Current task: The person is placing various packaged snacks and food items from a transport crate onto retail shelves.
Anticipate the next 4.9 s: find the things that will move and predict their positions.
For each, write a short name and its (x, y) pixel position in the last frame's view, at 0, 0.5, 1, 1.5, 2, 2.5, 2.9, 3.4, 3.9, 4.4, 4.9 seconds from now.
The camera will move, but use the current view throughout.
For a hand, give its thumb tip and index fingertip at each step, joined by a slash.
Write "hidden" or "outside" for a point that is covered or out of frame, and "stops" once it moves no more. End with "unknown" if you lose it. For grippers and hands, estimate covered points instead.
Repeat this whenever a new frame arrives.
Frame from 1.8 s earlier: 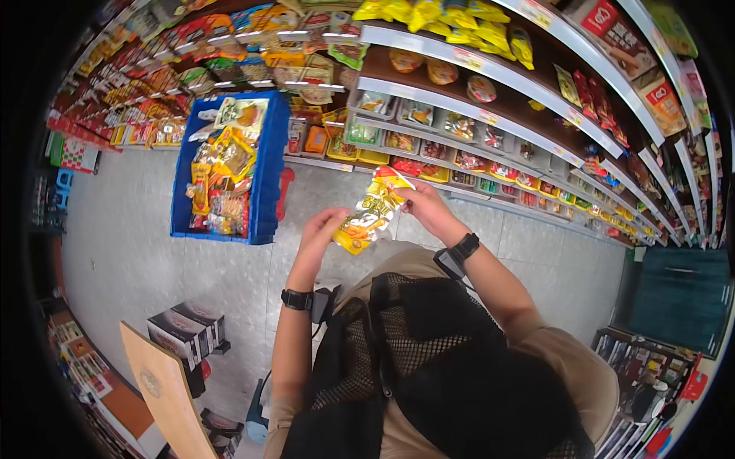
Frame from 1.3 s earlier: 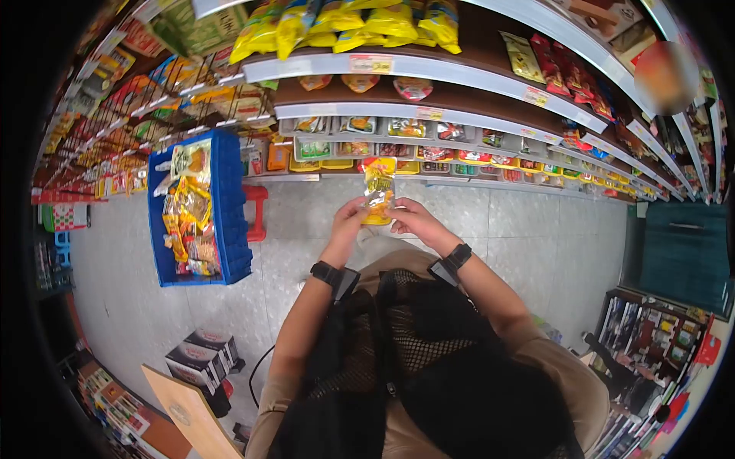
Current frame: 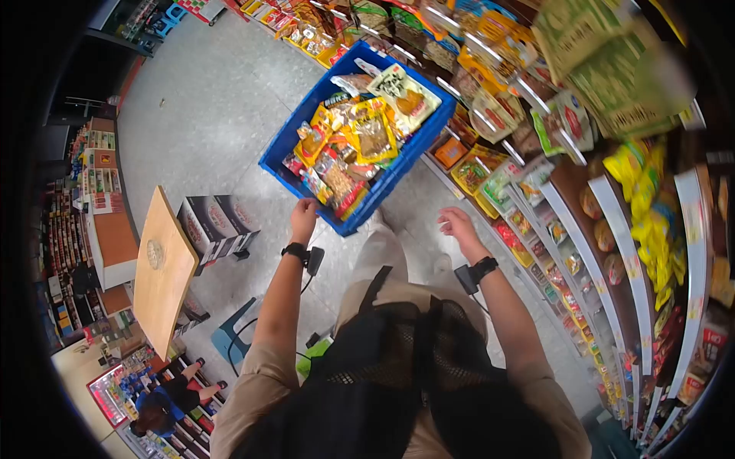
vacuum-packed brown egg: (304, 131) (305, 127) (324, 174) (444, 318) (496, 418) (503, 449) (547, 451) (596, 437) (599, 432) (614, 385) hidden
left hand: (312, 203)/(314, 201) (304, 130)/(307, 135) (319, 188)/(317, 182) (439, 325)/(432, 315) (493, 423)/(489, 415) (495, 447)/(493, 444) (543, 453)/(543, 451) (591, 439)/(591, 439) (592, 435)/(591, 433) (565, 432)/(563, 429) (489, 449)/(489, 449)
right hand: (444, 213)/(440, 213) (311, 137)/(315, 136) (339, 167)/(335, 170) (454, 325)/(447, 305) (511, 411)/(506, 406) (507, 448)/(507, 445) (547, 452)/(547, 449) (596, 437)/(596, 434) (600, 432)/(600, 428) (617, 386)/(616, 385) (575, 395)/(573, 394)

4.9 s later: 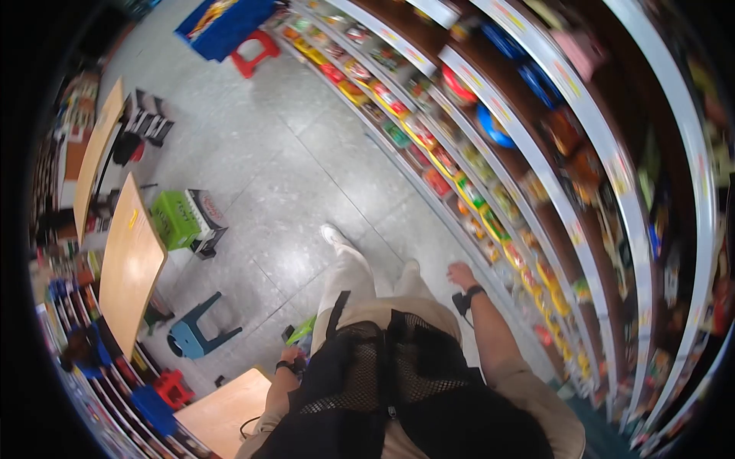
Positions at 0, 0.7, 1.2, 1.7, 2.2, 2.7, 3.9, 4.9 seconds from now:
left hand: (298, 342)/(302, 346) (232, 206)/(240, 208) (187, 191)/(191, 191) (172, 74)/(176, 75) (200, 14)/(203, 16) (215, 8)/(218, 11) (203, 12)/(209, 15) (203, 23)/(209, 23)
right hand: (449, 266)/(447, 268) (353, 176)/(354, 181) (327, 110)/(330, 109) (245, 38)/(248, 41) outside outside/(233, 1) (212, 5)/(215, 8) (223, 16)/(223, 22)

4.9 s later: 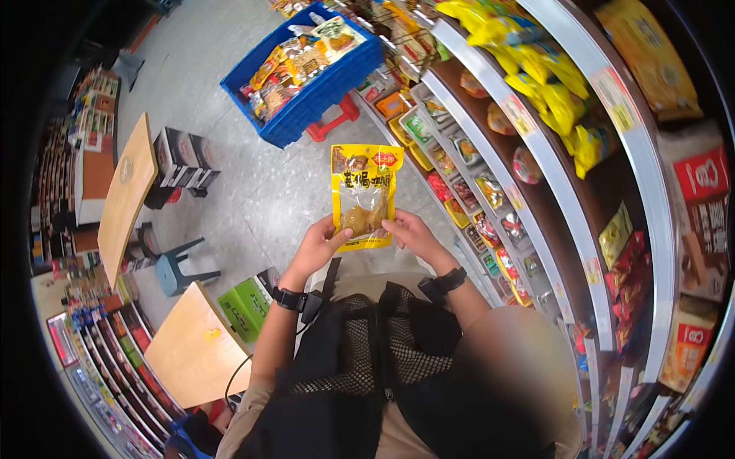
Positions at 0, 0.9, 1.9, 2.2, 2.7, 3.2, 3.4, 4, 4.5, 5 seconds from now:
yellow chicken pouch with clear window and black lettering: (365, 196) (184, 167) (146, 92) (158, 65) (156, 48) (193, 5) outside outside outside outside
left hand: (351, 232)/(353, 217) (181, 182)/(182, 172) (154, 79)/(158, 78) (163, 57)/(165, 56) (159, 34)/(162, 33) outside outside outside outside outside
right hand: (385, 222)/(379, 220) (177, 161)/(177, 155) (148, 75)/(150, 73) (154, 47)/(158, 45) (156, 30)/(157, 31) outside outside outside outside outside

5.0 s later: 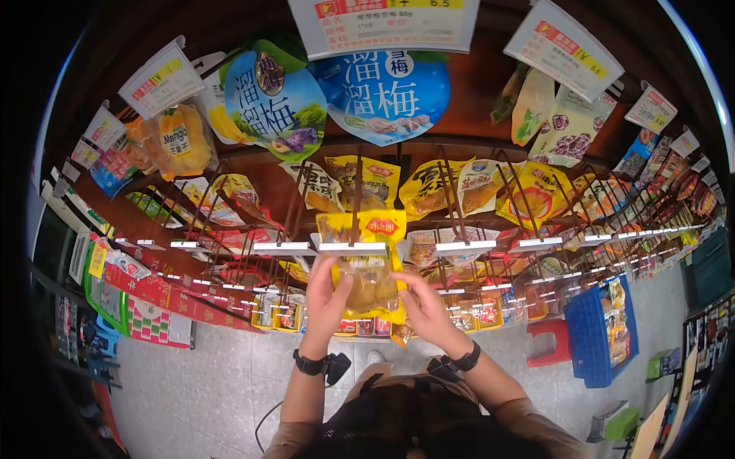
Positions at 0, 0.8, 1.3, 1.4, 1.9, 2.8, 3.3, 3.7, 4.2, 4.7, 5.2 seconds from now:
yellow chicken pouch with clear window and black lettering: (364, 266) (359, 195) stops
golden chicken leg pouch with red oval: hidden hidden hidden hidden hidden (610, 346) (628, 346) (597, 383) (560, 416) (544, 357) (534, 304)
left hand: (348, 276)/(346, 253) (393, 398)/(389, 394) (441, 458)/(443, 457) outside outside (624, 355)/(623, 352) (634, 359)/(631, 356) (609, 398)/(606, 395) (578, 435)/(574, 431) (574, 386)/(566, 384) (564, 325)/(550, 311)
right hand: (404, 293)/(393, 274) (479, 348)/(473, 347) (533, 369)/(533, 367) (553, 378)/(554, 376) (589, 385)/(586, 380) (610, 353)/(610, 350) (640, 348)/(636, 348) (619, 388)/(613, 381) (595, 426)/(586, 421) (581, 353)/(572, 351) (583, 293)/(572, 279)

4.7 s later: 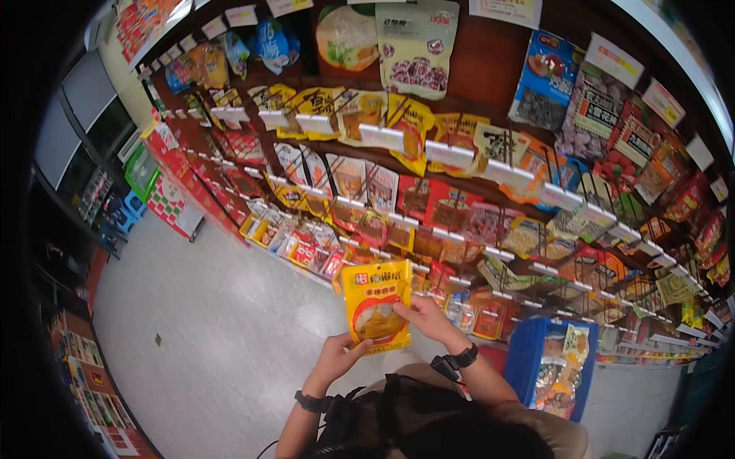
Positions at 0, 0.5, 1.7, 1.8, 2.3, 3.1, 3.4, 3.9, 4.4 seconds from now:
golden chicken leg pouch with red oval: (378, 306) (381, 241) (395, 210) (394, 209) (394, 205) (387, 209) (394, 172) (404, 145) (404, 145)
left hand: (371, 345)/(369, 340) (365, 241)/(358, 220) (354, 192)/(357, 181) (353, 192)/(357, 181) (355, 188)/(358, 176) (364, 192)/(365, 179) (380, 173)/(380, 168) (359, 205)/(358, 196) (332, 337)/(333, 335)
right hand: (396, 309)/(394, 305) (399, 218)/(399, 203) (388, 170)/(393, 163) (387, 169)/(392, 162) (392, 164)/(395, 158) (401, 169)/(403, 164) (410, 157)/(430, 147) (428, 237)/(427, 227) (427, 323)/(423, 324)

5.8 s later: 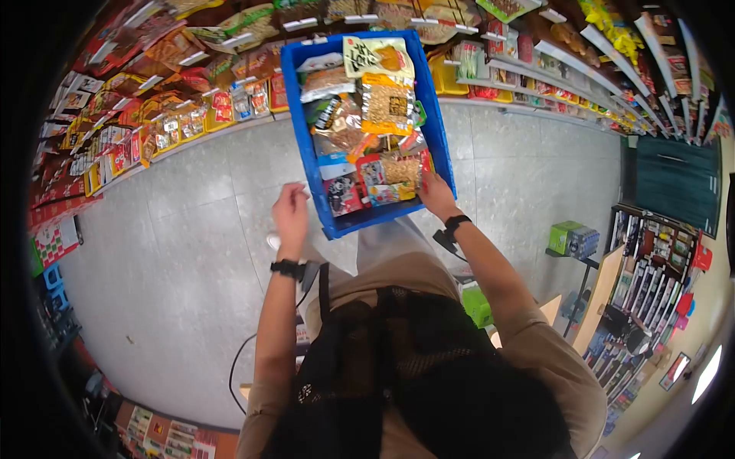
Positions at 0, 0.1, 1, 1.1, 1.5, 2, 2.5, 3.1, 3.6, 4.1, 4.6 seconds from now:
blue and yellow spouted jelly pouch: (390, 193) (393, 191) (388, 217) (412, 244) (518, 279) (583, 201) (627, 137) (627, 87) hidden hidden hidden
left hand: (302, 193)/(304, 187) (350, 184)/(349, 180) (419, 252)/(407, 245) (437, 269)/(423, 260) (522, 296)/(520, 282) (591, 206)/(585, 200) (634, 146)/(633, 141) (630, 90)/(630, 84) (613, 87)/(609, 82) (534, 275)/(532, 274) (504, 220)/(500, 216)
right hand: (421, 189)/(424, 180) (418, 186)/(420, 173) (417, 221)/(412, 214) (442, 244)/(436, 236) (545, 275)/(538, 273) (602, 199)/(594, 200) (636, 135)/(633, 133) (625, 88)/(623, 81) (615, 75)/(611, 74) (586, 117)/(582, 117) (548, 143)/(541, 141)

